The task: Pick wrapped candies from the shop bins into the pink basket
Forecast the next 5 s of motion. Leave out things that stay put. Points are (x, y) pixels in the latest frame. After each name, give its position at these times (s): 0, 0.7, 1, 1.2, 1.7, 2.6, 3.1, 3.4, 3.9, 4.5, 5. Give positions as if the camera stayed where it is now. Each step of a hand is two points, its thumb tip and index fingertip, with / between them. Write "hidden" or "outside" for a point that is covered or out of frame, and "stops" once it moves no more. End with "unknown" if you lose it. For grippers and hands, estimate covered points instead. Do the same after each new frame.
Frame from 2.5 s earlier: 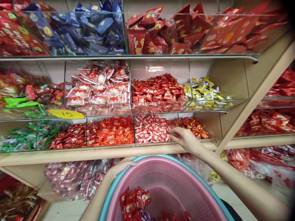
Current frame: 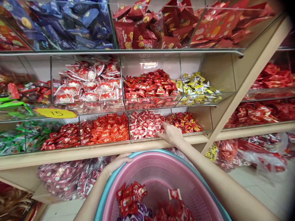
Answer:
red and white wrapped candy: hidden (162, 129) (164, 130) (169, 144) (168, 163) (167, 199) (167, 199) (167, 199) (167, 199) hidden hidden
red and white wrapped candy: hidden hidden hidden hidden hidden hidden (155, 130) (161, 142) (180, 192) (175, 194) (175, 194)
right hand: (156, 132)/(162, 128) (160, 133)/(162, 132) (163, 132)/(166, 131) (168, 147)/(170, 147) unknown

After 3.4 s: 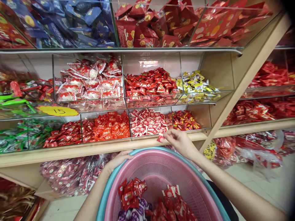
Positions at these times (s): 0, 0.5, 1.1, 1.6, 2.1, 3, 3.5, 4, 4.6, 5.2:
pink basket nested in a blue basket: (161, 192) (159, 191) (160, 188) (159, 186) (160, 188) (160, 191) (158, 189) (160, 190) (159, 189) (161, 193)
red and white wrapped candy: (161, 139) (180, 186) (174, 188) (174, 188) (174, 188) hidden hidden hidden hidden hidden
red and white wrapped candy: hidden hidden hidden hidden (162, 121) (183, 189) hidden hidden hidden hidden
red and white wrapped candy: hidden hidden hidden hidden hidden hidden hidden hidden (139, 131) (162, 169)
right hand: (164, 136)/(165, 141) (182, 179)/(181, 185) (167, 143)/(165, 146) (160, 124)/(160, 125) (161, 122)/(162, 124) (194, 185)/(185, 188) (189, 195)/(181, 190) (143, 136)/(144, 139) (138, 131)/(140, 136) (166, 172)/(172, 178)

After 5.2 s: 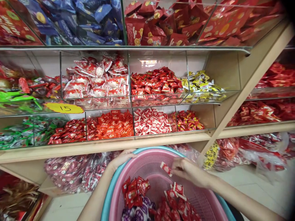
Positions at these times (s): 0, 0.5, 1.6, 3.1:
red and white wrapped candy: (166, 168) (166, 188) hidden hidden
right hand: (170, 170)/(176, 177) (172, 190)/(177, 196) (173, 163)/(174, 164) (181, 154)/(183, 153)

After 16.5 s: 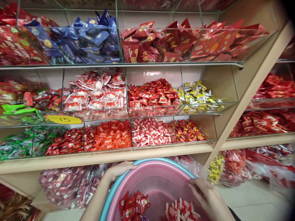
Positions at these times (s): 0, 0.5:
right hand: (190, 185)/(188, 186) (154, 142)/(152, 143)

